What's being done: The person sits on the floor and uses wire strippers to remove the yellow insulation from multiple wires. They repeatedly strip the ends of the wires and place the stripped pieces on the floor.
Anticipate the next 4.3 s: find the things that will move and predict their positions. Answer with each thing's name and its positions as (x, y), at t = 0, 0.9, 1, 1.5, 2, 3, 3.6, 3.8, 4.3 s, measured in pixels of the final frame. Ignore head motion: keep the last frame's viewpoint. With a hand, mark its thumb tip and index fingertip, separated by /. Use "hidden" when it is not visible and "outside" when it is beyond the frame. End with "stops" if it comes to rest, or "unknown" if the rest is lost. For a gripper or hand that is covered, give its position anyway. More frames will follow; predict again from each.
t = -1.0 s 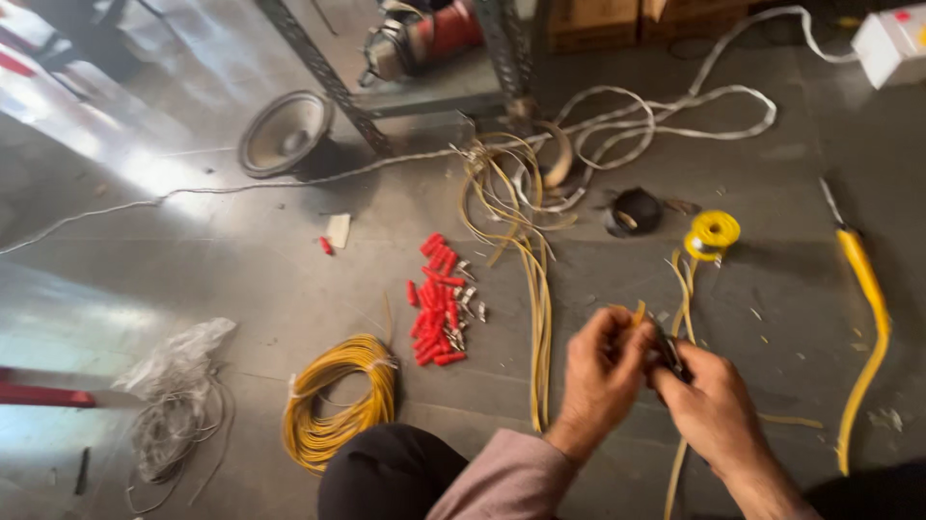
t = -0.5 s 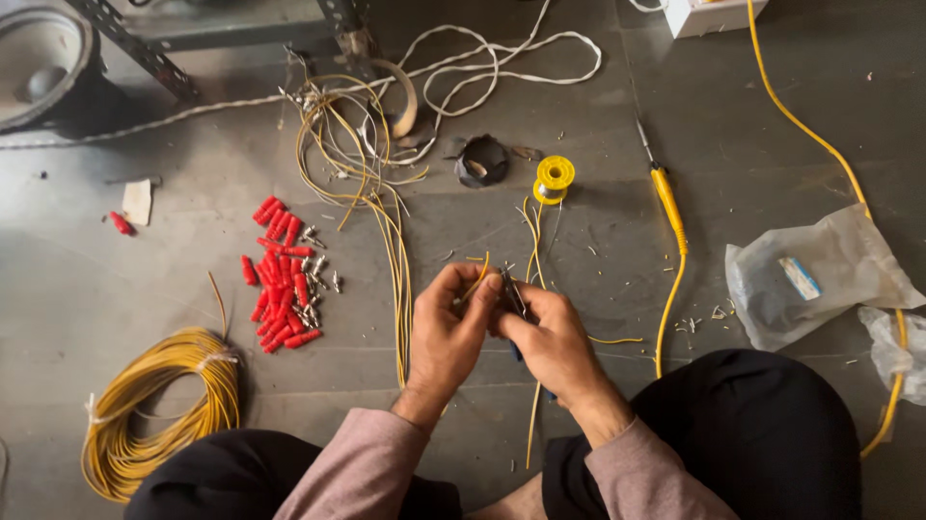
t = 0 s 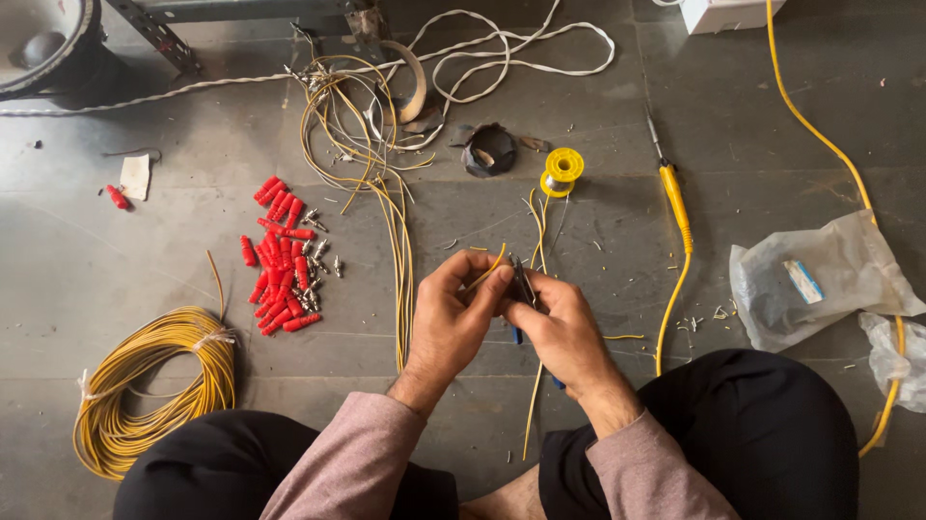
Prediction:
blue-handled wire strippers: (525, 292) (530, 283) (529, 284) (524, 296) (525, 332) (525, 329) (527, 293) stops
left hand: (507, 273)/(505, 268) (501, 265)/(492, 267) (502, 268)/(494, 267) (499, 276)/(492, 274) (500, 286)/(493, 287) (485, 268)/(482, 261) (506, 270)/(504, 265) stops
right hand: (505, 303)/(489, 286) (515, 295)/(514, 289) (519, 301)/(520, 297) (512, 311)/(511, 308) (509, 332)/(501, 318) (503, 306)/(490, 295) (504, 295)/(493, 288) (509, 296)/(497, 290) (511, 301)/(506, 308)

